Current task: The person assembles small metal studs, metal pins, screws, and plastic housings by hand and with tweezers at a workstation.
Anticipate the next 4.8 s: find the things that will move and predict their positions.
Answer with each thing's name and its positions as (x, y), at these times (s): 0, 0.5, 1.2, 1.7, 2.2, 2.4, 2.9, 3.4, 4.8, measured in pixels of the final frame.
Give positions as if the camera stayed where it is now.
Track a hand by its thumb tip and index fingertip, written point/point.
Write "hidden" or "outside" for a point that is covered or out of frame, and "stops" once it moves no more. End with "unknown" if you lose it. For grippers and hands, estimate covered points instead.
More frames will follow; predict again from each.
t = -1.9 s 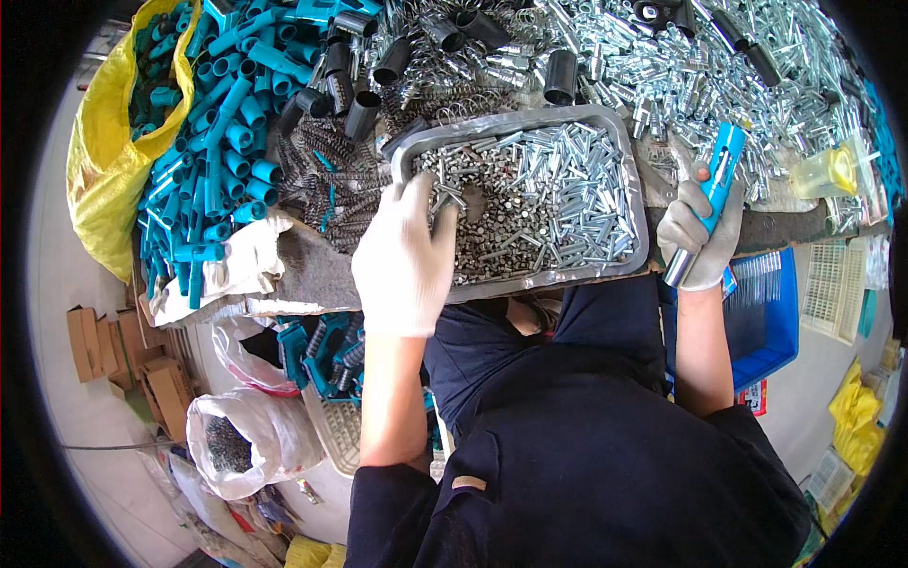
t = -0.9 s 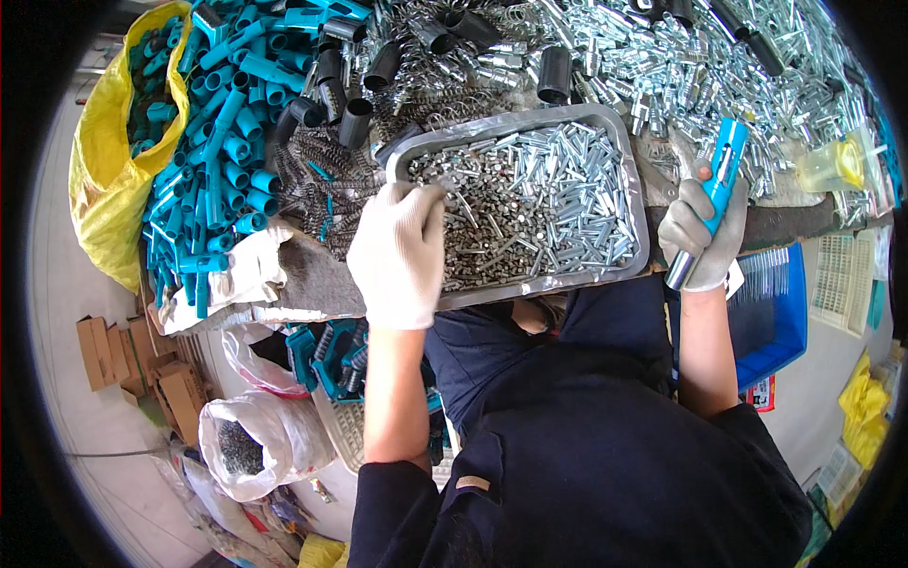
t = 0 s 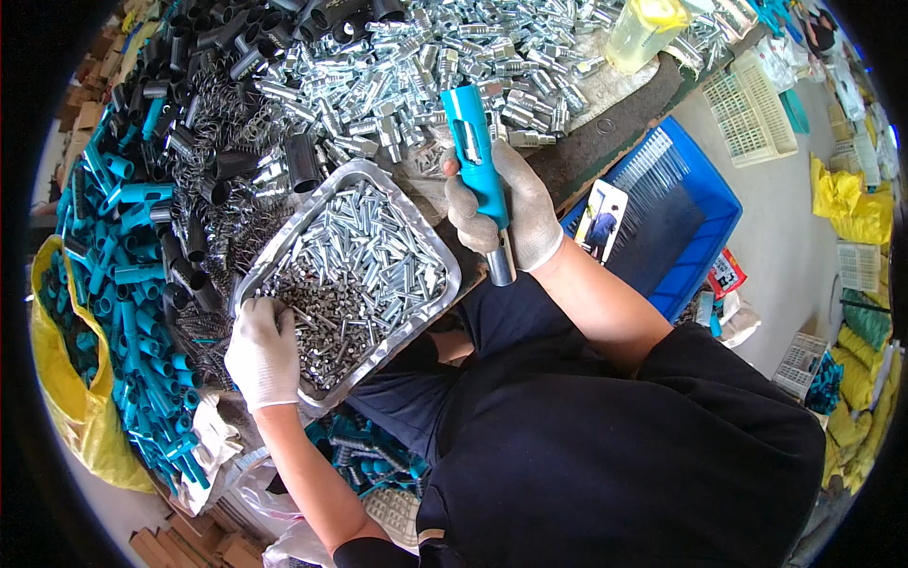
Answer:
teal tube housing with metal end: (480, 173) (475, 173) (491, 167) (499, 159) (481, 164) (447, 210) (388, 289) (424, 302) (386, 367)
black plastic sleeve: (301, 162) (301, 162) (301, 162) (301, 162) (301, 162) (301, 162) (301, 162) (301, 162) (287, 325)
left hand: (281, 312)/(273, 313) (273, 316)/(264, 318) (422, 168)/(418, 152) (289, 246)/(274, 224) (314, 334)/(308, 312) (312, 332)/(306, 324) (316, 323)/(313, 324) (286, 239)/(269, 223) (295, 357)/(261, 294)
right hand: (502, 136)/(447, 171) (500, 137)/(445, 173) (521, 128)/(467, 154) (527, 123)/(474, 149) (500, 126)/(453, 157) (446, 171)/(422, 214) (378, 267)/(369, 296) (415, 306)/(411, 321) (379, 381)/(386, 388)

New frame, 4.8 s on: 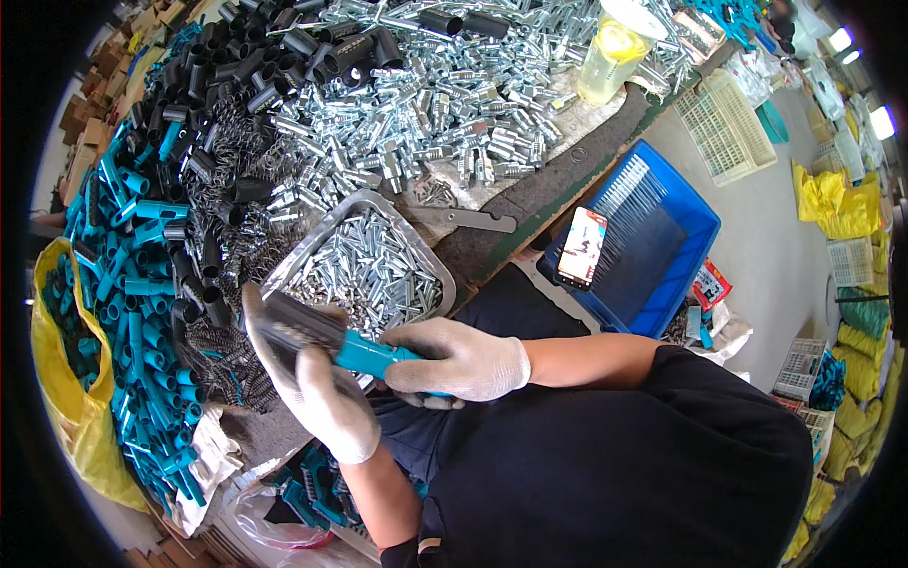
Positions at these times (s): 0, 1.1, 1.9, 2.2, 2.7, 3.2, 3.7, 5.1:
teal tube housing with metal end: (390, 364) (449, 334) (432, 341) (417, 340) (423, 313) (434, 325) (442, 328) hidden
black plastic sleeve: (302, 324) (418, 303) (392, 333) (403, 337) (410, 303) (416, 303) (423, 307) (407, 364)
teal angled spray head: hidden hidden hidden hidden hidden hidden (92, 369) (309, 354)
left hand: (311, 347)/(280, 297) (237, 360)/(236, 352) (164, 340)/(163, 335) (324, 349)/(321, 334) (181, 271)/(178, 275) (108, 301)/(100, 303) (110, 386)/(103, 389) (333, 365)/(283, 335)
right hand: (385, 372)/(390, 386) (418, 320)/(415, 325) (383, 358)/(395, 348) (399, 371)/(392, 338) (409, 331)/(402, 307) (417, 323)/(409, 313) (426, 322)/(416, 315) (402, 386)/(408, 373)

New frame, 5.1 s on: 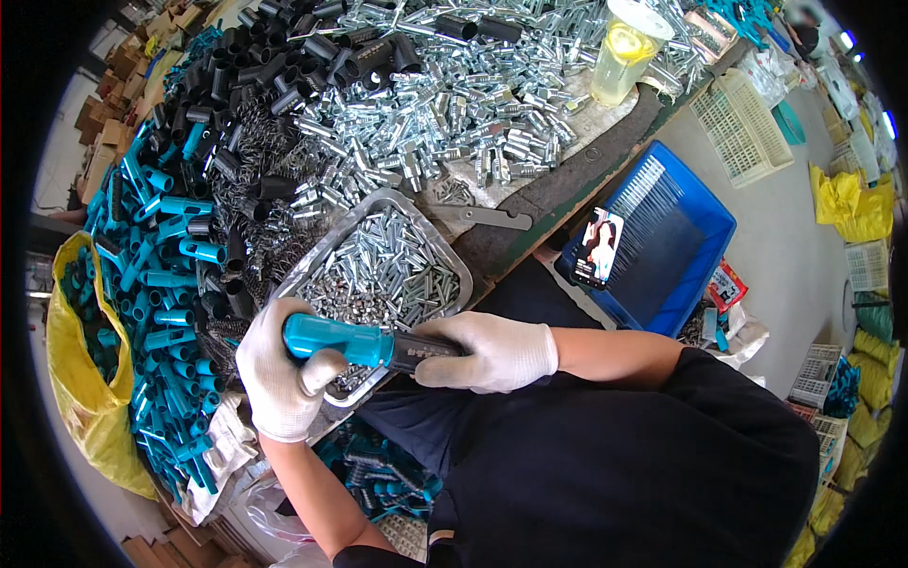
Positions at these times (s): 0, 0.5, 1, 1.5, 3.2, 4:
teal tube housing with metal end: hidden (455, 400) (444, 392) (426, 324) (440, 352) (472, 262)
black plastic sleeve: (423, 354) (399, 390) (391, 380) (389, 314) (389, 328) (456, 205)
teal angled spray head: (329, 341) (263, 399) (279, 373) (285, 322) (296, 320) (412, 103)
left hand: (351, 349)/(305, 323) (197, 426)/(225, 394) (187, 455)/(235, 447) (219, 325)/(257, 314) (240, 314)/(256, 287) (230, 348)/(216, 343)
right hand: (416, 374)/(423, 363) (403, 403)/(399, 426) (396, 389)/(386, 407) (382, 344)/(387, 299) (401, 337)/(387, 353) (448, 302)/(436, 292)

